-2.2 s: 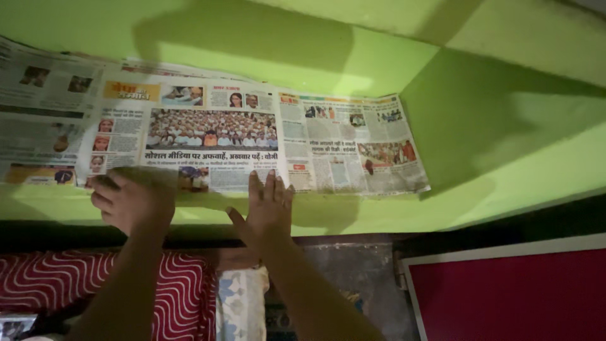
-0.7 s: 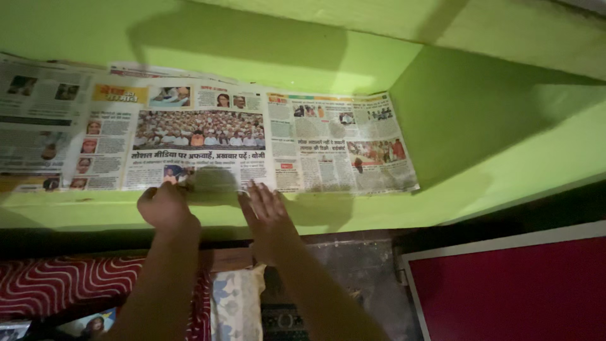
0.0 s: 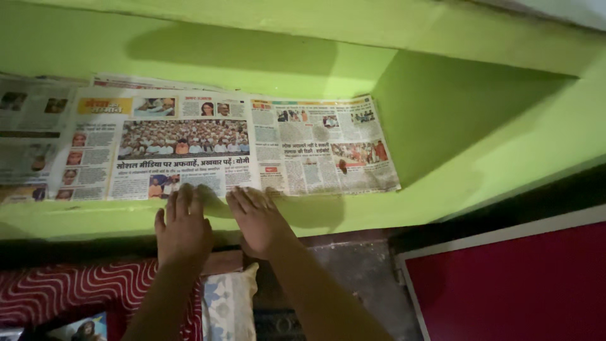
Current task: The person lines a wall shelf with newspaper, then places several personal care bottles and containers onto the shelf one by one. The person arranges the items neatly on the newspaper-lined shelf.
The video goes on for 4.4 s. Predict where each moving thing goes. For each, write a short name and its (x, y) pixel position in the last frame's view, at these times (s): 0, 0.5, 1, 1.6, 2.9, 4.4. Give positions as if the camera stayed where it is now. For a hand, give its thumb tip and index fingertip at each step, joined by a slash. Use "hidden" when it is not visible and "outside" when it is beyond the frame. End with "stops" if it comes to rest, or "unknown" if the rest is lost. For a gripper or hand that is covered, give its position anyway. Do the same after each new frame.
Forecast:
newspaper sheet: (156, 142) (164, 165) stops
left hand: (204, 219)/(195, 189) (192, 272)/(170, 241) outside unknown
right hand: (249, 233)/(234, 195) (216, 279)/(183, 236) outside unknown

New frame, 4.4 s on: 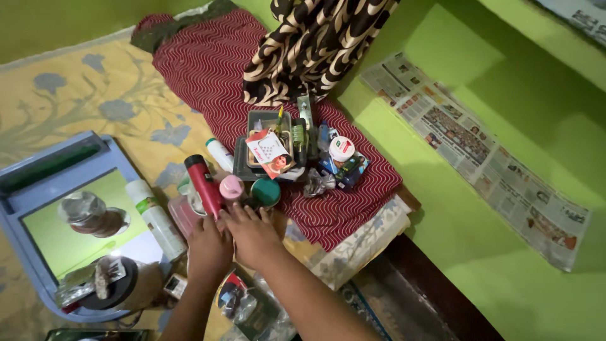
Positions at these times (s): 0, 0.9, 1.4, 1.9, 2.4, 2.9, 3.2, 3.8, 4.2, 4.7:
red Envy deodorant can: (204, 186) (212, 183) (191, 171) (261, 154) (359, 160) (450, 165) (413, 187) outside outside outside
left hand: (226, 228)/(211, 214) (233, 211)/(216, 216) (214, 206)/(192, 204) (269, 215)/(259, 196) (419, 167)/(406, 127) (435, 174)/(418, 177) (526, 157)/(511, 137) outside/(593, 120) outside outside
right hand: (240, 239)/(224, 210) (240, 215)/(231, 207) (196, 199)/(202, 192) (235, 133)/(256, 125) (407, 138)/(392, 132) (502, 125)/(485, 131) (501, 130)/(477, 130) outside outside outside

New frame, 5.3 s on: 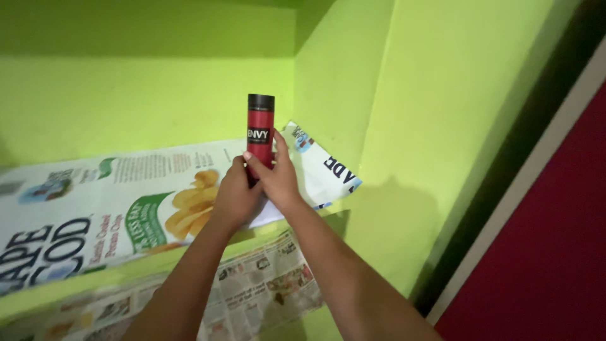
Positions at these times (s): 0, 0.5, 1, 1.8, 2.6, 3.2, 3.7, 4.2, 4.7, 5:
red Envy deodorant can: (259, 137) (287, 128) (302, 111) (302, 109) (293, 99) (292, 105) (290, 104) (310, 106) stops
left hand: (266, 179)/(251, 166) (283, 156)/(274, 139) (302, 135)/(294, 121) (309, 125)/(298, 119) (303, 131)/(296, 129) (296, 143)/(296, 130) (295, 139)/(292, 131) (280, 157)/(277, 139) (256, 200)/(250, 165) (253, 226)/(230, 180)
right hand: (246, 155)/(272, 127) (276, 148)/(291, 130) (299, 127)/(309, 110) (304, 120)/(316, 106) (307, 128)/(315, 110) (299, 134)/(308, 123) (299, 135)/(305, 123) (286, 148)/(292, 135) (259, 182)/(263, 166) (240, 198)/(241, 180)

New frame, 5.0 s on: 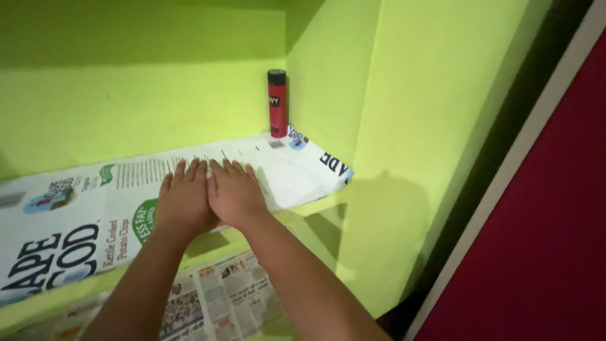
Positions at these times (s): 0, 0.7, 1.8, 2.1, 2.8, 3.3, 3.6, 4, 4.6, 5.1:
left hand: (225, 205)/(202, 162) (186, 200)/(175, 173) outside/(115, 314) outside unknown
right hand: (211, 177)/(213, 162) (191, 195)/(188, 172) outside/(144, 306) outside unknown

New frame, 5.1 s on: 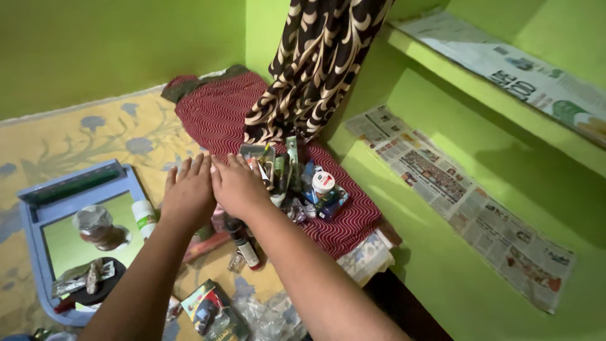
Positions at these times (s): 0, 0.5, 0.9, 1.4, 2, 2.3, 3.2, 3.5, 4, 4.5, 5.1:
white and red bindi packet: (255, 176) (255, 176) (255, 176) (255, 176) (256, 175) (255, 176) (239, 175) (241, 172) (236, 161) stops
pink pump bottle: (219, 220) (219, 220) (219, 220) (219, 220) (219, 220) (219, 220) hidden hidden (230, 206) (226, 215) (240, 179)
left hand: (208, 185)/(205, 156) (228, 195)/(221, 171) (232, 192)/(228, 172) (243, 183)/(240, 164) (254, 183)/(245, 174) (253, 187)/(241, 174) (229, 190)/(220, 174) (236, 197)/(228, 181) (234, 192)/(225, 194) (231, 177)/(217, 174) (245, 135)/(248, 129)
right hand: (215, 172)/(216, 155) (231, 183)/(229, 171) (237, 182)/(236, 172) (246, 174)/(261, 162) (257, 177)/(270, 172) (257, 179)/(263, 172) (242, 184)/(251, 171) (246, 187)/(256, 174) (244, 202)/(254, 192) (229, 206)/(233, 187) (250, 149)/(249, 144)

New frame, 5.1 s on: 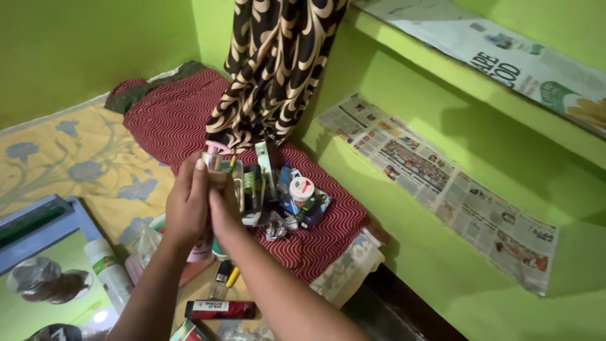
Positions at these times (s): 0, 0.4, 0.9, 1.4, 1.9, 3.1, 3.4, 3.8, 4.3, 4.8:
pink pump bottle: (205, 207) (224, 190) (233, 194) (292, 160) (367, 137) outside outside outside outside outside
left hand: (200, 164)/(203, 154) (210, 199)/(227, 214) (210, 189)/(242, 208) (297, 191)/(284, 185) (368, 173)/(353, 166) outside/(598, 60) outside/(600, 45) outside outside outside
right hand: (209, 176)/(208, 169) (239, 150)/(219, 161) (230, 153)/(234, 164) (303, 147)/(300, 142) (367, 161)/(371, 149) outside outside outside outside outside

